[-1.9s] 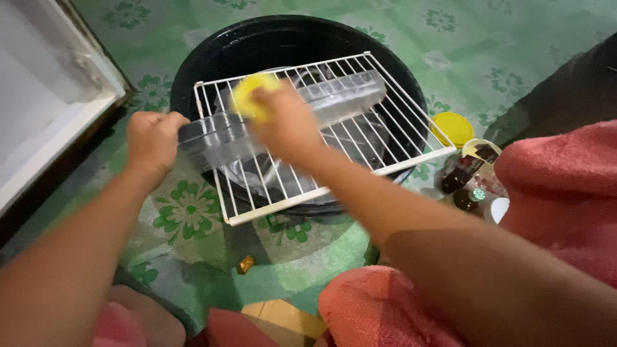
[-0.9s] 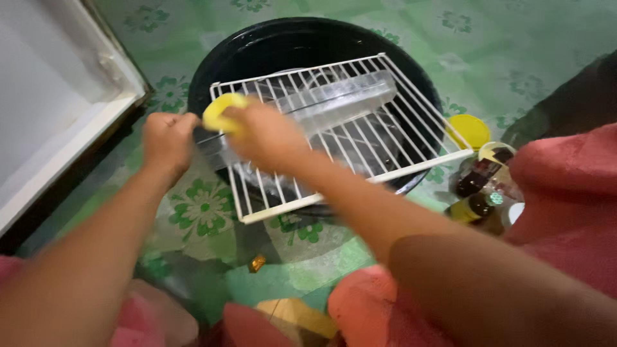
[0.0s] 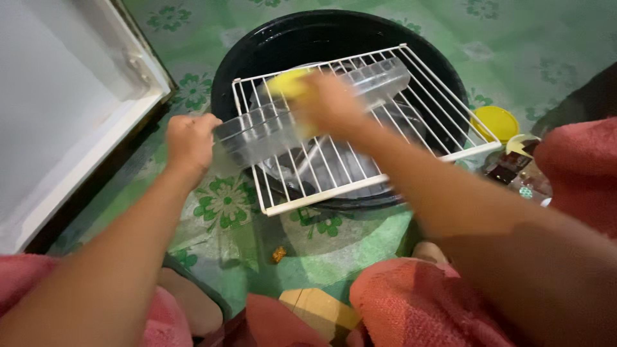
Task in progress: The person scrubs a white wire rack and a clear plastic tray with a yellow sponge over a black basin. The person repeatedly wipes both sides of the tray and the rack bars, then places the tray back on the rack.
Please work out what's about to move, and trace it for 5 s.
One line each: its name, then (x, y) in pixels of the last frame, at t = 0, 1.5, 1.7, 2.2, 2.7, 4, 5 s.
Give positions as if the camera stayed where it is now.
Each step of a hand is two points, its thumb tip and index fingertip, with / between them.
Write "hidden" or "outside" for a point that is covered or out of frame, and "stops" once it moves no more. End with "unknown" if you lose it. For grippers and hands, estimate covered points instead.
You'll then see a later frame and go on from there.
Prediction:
yellow sponge: (294, 92) (246, 119) (284, 87) (413, 74) (286, 95) (329, 77) (235, 127)
long clear plastic tray: (308, 113) (325, 106) (315, 103) (316, 109) (315, 107) (315, 111) (325, 118)
left hand: (216, 121)/(214, 137) (230, 112)/(235, 134) (219, 118)/(222, 135) (221, 117)/(220, 134) (224, 115)/(221, 133) (224, 115)/(225, 133) (223, 116)/(217, 142)
right hand: (301, 110)/(305, 92) (251, 149)/(249, 129) (291, 111)/(289, 88) (407, 78)/(421, 71) (287, 103)/(290, 91) (323, 103)/(332, 84) (235, 148)/(232, 128)

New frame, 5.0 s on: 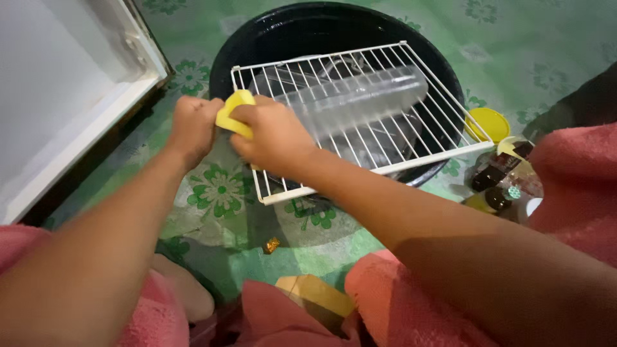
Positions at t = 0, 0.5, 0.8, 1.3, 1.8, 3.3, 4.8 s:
yellow sponge: (235, 113) (406, 72) (303, 80) (275, 97) (387, 71) (312, 63) (280, 83)
left hand: (222, 102)/(215, 128) (227, 108)/(220, 130) (228, 106)/(220, 130) (241, 96)/(228, 115) (264, 100)/(252, 123) (248, 102)/(238, 121) (247, 102)/(245, 108)
right hand: (234, 134)/(233, 113) (401, 69)/(410, 66) (302, 104)/(307, 88) (274, 110)/(279, 93) (381, 73)/(391, 62) (317, 84)/(318, 63) (285, 100)/(290, 86)

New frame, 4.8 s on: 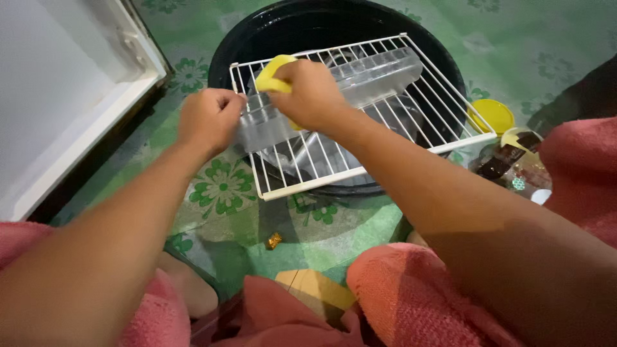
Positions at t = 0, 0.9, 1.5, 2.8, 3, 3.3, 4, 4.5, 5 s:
yellow sponge: (276, 78) (294, 74) (259, 88) (374, 63) (389, 63) (287, 75) (393, 64) (269, 81) (347, 57)
left hand: (242, 97)/(241, 104) (238, 98)/(239, 110) (236, 98)/(237, 111) (237, 101)/(235, 120) (238, 99)/(234, 122) (237, 98)/(234, 117) (236, 99)/(228, 121) (236, 98)/(236, 108) (246, 101)/(241, 125)
right hand: (281, 95)/(286, 81) (297, 89)/(307, 73) (263, 108)/(265, 86) (373, 67)/(381, 53) (385, 68)/(397, 58) (286, 99)/(292, 76) (390, 71)/(402, 52) (279, 96)/(283, 77) (349, 78)/(356, 63)

